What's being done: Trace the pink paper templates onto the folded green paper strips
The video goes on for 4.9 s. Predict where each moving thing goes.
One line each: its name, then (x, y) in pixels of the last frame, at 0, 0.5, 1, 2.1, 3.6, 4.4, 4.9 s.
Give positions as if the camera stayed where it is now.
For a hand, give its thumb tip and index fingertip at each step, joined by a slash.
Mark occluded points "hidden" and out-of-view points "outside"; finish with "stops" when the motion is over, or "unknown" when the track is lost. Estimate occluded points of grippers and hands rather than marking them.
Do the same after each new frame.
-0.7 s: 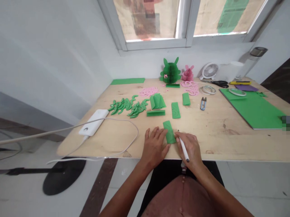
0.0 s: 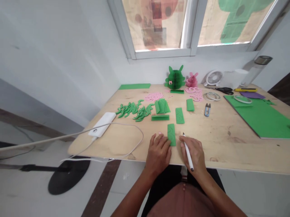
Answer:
white pen: (188, 154) (188, 154) (187, 151) (187, 149) (183, 152) (195, 153) (196, 154)
folded green paper strip: (171, 134) (171, 134) (171, 134) (171, 134) (171, 134) (176, 113) (175, 113)
left hand: (169, 148)/(172, 144) (169, 149)/(172, 145) (165, 147)/(171, 144) (158, 143)/(162, 141) (171, 144)/(171, 137) (175, 120)/(176, 121) (154, 117)/(158, 117)
right hand: (183, 144)/(179, 139) (183, 144)/(179, 138) (182, 144)/(178, 137) (183, 144)/(180, 137) (178, 146)/(174, 138) (188, 145)/(186, 138) (188, 146)/(185, 139)

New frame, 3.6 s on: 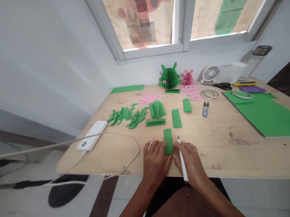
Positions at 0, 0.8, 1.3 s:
white pen: (183, 162) (196, 163) (197, 164)
folded green paper strip: (168, 141) (173, 116) (172, 115)
left hand: (169, 153)/(168, 144) (172, 124)/(173, 125) (149, 122)/(153, 122)
right hand: (177, 154)/(172, 146) (188, 154)/(185, 145) (188, 154)/(185, 147)

